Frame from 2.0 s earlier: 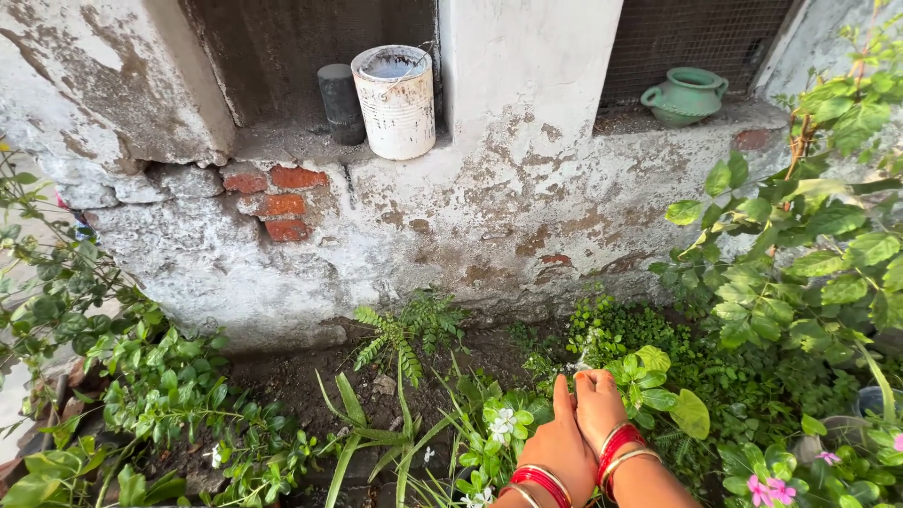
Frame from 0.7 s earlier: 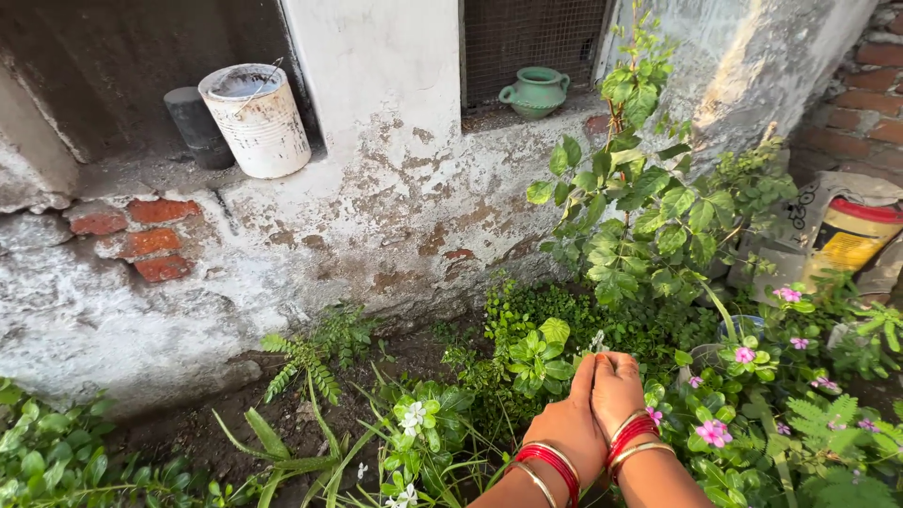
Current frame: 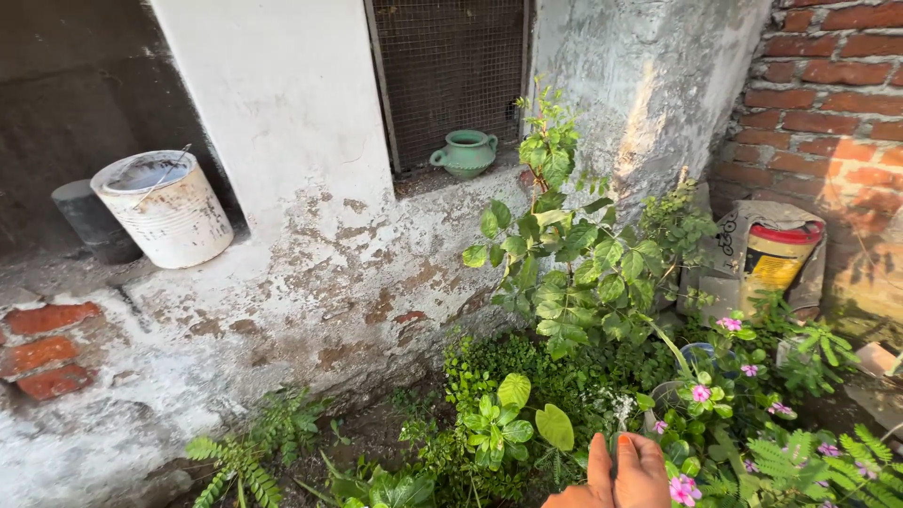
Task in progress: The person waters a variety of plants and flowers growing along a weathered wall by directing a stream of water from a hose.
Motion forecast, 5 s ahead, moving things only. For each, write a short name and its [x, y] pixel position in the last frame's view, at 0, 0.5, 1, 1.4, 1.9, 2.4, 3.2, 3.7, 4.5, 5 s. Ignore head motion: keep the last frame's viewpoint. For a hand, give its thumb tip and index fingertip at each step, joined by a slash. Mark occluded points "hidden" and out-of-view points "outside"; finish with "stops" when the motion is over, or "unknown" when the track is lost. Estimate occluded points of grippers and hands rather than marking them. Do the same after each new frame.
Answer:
garden hose: [617, 436] [626, 438] [604, 415] [535, 397] [410, 408] [332, 420] [257, 424] [219, 443] [200, 471] [230, 488]
left hand: [601, 487]/[592, 436] [607, 487]/[602, 437] [601, 486]/[590, 417] [558, 474]/[516, 404] [449, 465]/[394, 422] [375, 468]/[316, 439] [285, 469]/[230, 445] [247, 479]/[190, 471] [235, 475]/[179, 493] [264, 492]/[228, 498]
right hand: [624, 437]/[621, 438] [636, 441]/[635, 439] [609, 422]/[606, 418] [537, 404]/[534, 402] [415, 413]/[412, 416] [341, 423]/[340, 427] [269, 429]/[274, 431] [235, 448]/[239, 454] [213, 465]/[219, 471] [214, 496]/[224, 497]

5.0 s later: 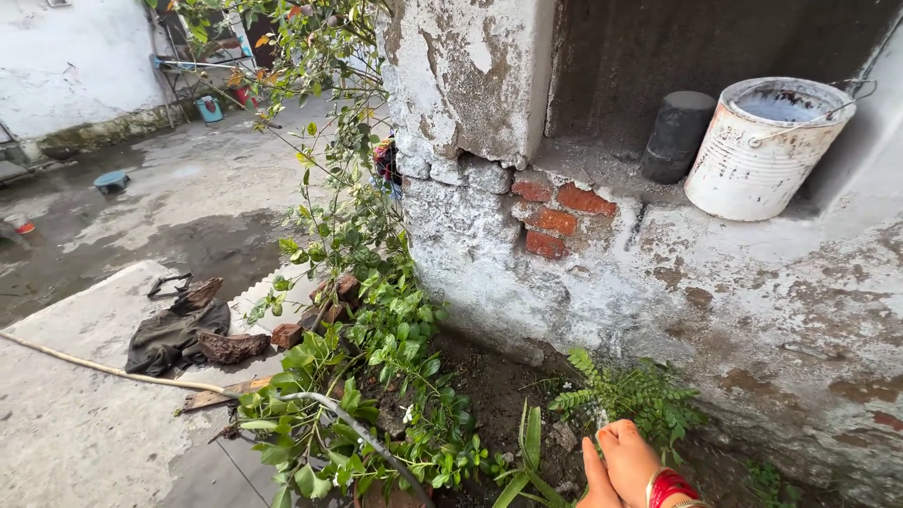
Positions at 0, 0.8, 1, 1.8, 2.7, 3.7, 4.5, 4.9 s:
garden hose: [602, 426] [636, 434] [635, 430] [590, 406] [529, 380] [498, 352] [483, 353] [466, 369]
left hand: [617, 451]/[586, 424] [662, 501]/[611, 443] [665, 496]/[614, 437] [631, 462]/[565, 423] unknown
right hand: [602, 431]/[604, 435] [634, 441]/[628, 446] [635, 437]/[633, 444] [587, 414]/[592, 419] [530, 372]/[537, 376] [498, 353]/[506, 354] [479, 360]/[487, 361] [467, 372]/[473, 372]

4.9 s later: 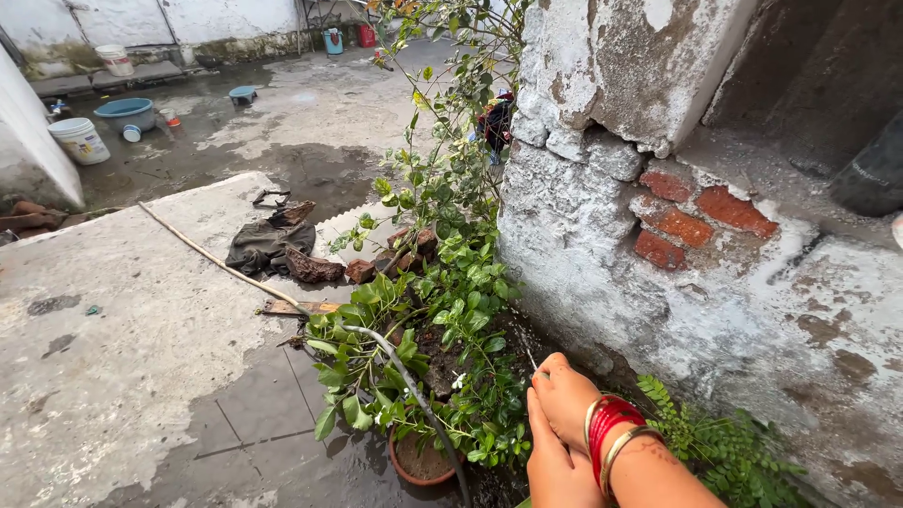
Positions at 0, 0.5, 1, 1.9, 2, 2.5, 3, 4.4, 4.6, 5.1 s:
garden hose: [538, 373] [532, 370] [535, 373] [559, 385] [559, 384] [547, 376] [553, 381] [603, 404] [606, 407] [640, 415]
left hand: [584, 424]/[526, 384] [583, 424]/[520, 388] [582, 431]/[516, 389] [607, 438]/[544, 393] [602, 439]/[540, 395] [601, 428]/[528, 388] [603, 429]/[536, 392] [655, 457]/[585, 415] [654, 461]/[589, 416] [699, 475]/[623, 424]
right hand: [536, 375]/[542, 376] [531, 375]/[537, 376] [532, 380]/[537, 381] [564, 386]/[568, 388] [561, 385]/[566, 388] [549, 379]/[557, 382] [557, 385]/[563, 385] [606, 453]/[613, 458] [609, 438]/[617, 444] [642, 420]/[650, 426]

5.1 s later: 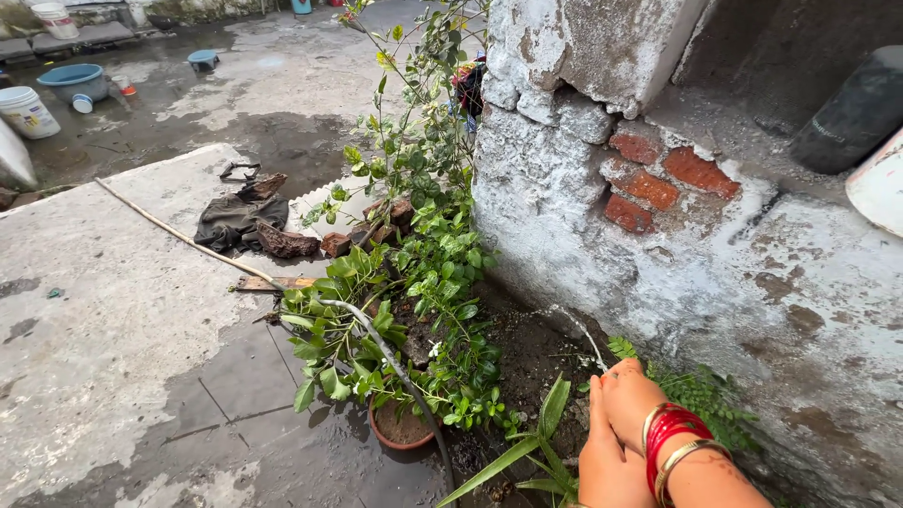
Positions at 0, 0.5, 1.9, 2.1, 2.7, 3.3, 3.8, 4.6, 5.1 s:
garden hose: [604, 370] [656, 382] outside outside outside outside outside outside outside
left hand: [654, 421]/[586, 378] [731, 447]/[637, 387] outside outside outside outside outside outside outside
right hand: [607, 374]/[614, 379] [671, 372]/[677, 378] [845, 507]/outside outside outside outside outside outside outside

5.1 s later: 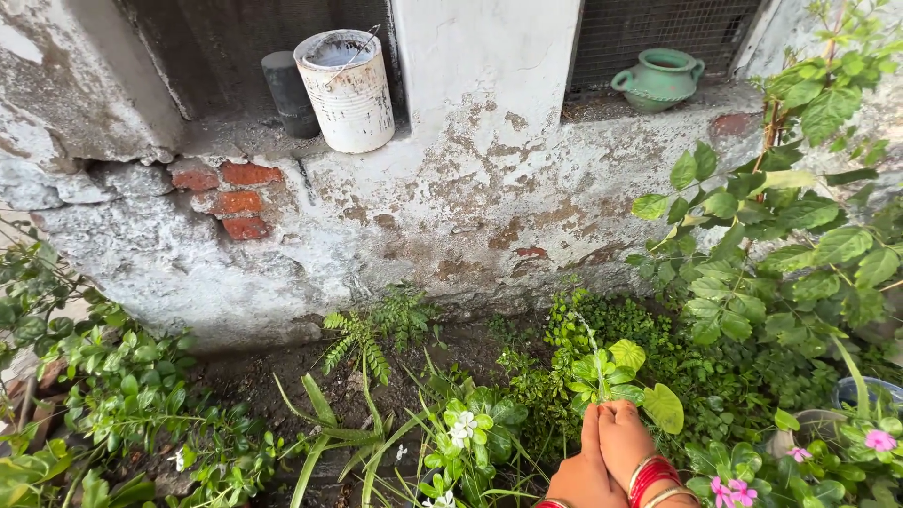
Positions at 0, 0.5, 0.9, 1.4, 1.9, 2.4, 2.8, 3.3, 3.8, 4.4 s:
garden hose: [601, 402] [599, 408] [603, 418] [598, 409] [600, 418] [595, 425] [609, 430] [613, 427] [619, 433] [625, 443]
left hand: [615, 476]/[579, 404] [613, 482]/[573, 409] [609, 483]/[576, 414] [600, 479]/[571, 407] [593, 487]/[569, 414] [585, 494]/[565, 419] [597, 501]/[582, 423] [595, 488]/[588, 422] [601, 505]/[592, 423] outside/[598, 430]
right hand: [603, 408]/[604, 410] [600, 413]/[605, 415] [602, 418]/[607, 424] [596, 413]/[608, 418] [596, 423]/[609, 428] [592, 428]/[604, 432] [605, 433]/[612, 438] [610, 433]/[614, 436] [616, 432]/[622, 438] [623, 440]/[632, 446]

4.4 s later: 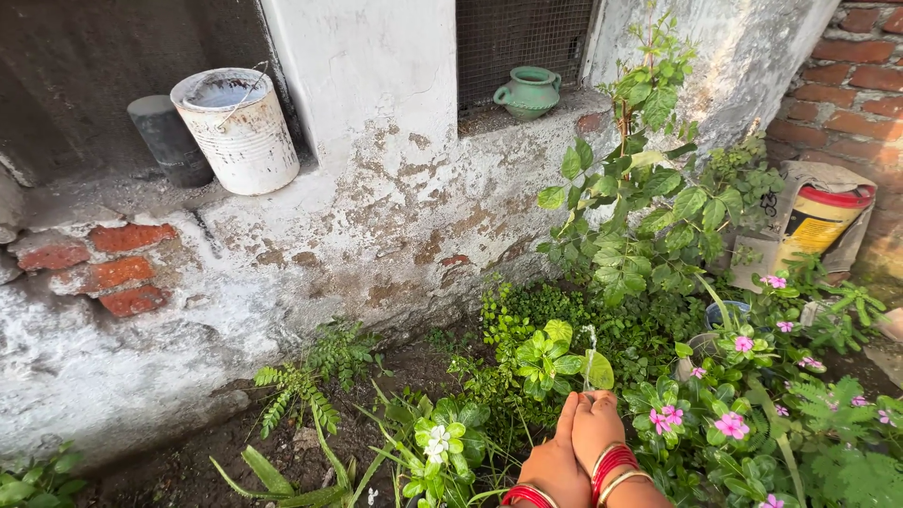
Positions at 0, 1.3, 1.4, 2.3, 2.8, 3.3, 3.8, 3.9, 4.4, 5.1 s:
garden hose: [587, 395] [594, 390] [598, 389] [632, 391] [656, 397] [675, 407] [686, 405] [686, 405] [660, 391] [593, 369]
left hand: [590, 455]/[565, 390] [596, 454]/[572, 388] [598, 455]/[575, 387] [634, 456]/[611, 385] [656, 463]/[633, 390] [670, 473]/[651, 397] [667, 470]/[660, 394] [667, 471]/[661, 394] [651, 455]/[639, 383] [599, 438]/[568, 369]
right hand: [583, 395]/[591, 398] [589, 393]/[596, 396] [591, 393]/[599, 396] [626, 393]/[632, 396] [651, 398]/[655, 400] [669, 406]/[675, 409] [677, 403]/[685, 405] [677, 403]/[685, 405] [652, 390]/[661, 391] [588, 372]/[594, 370]

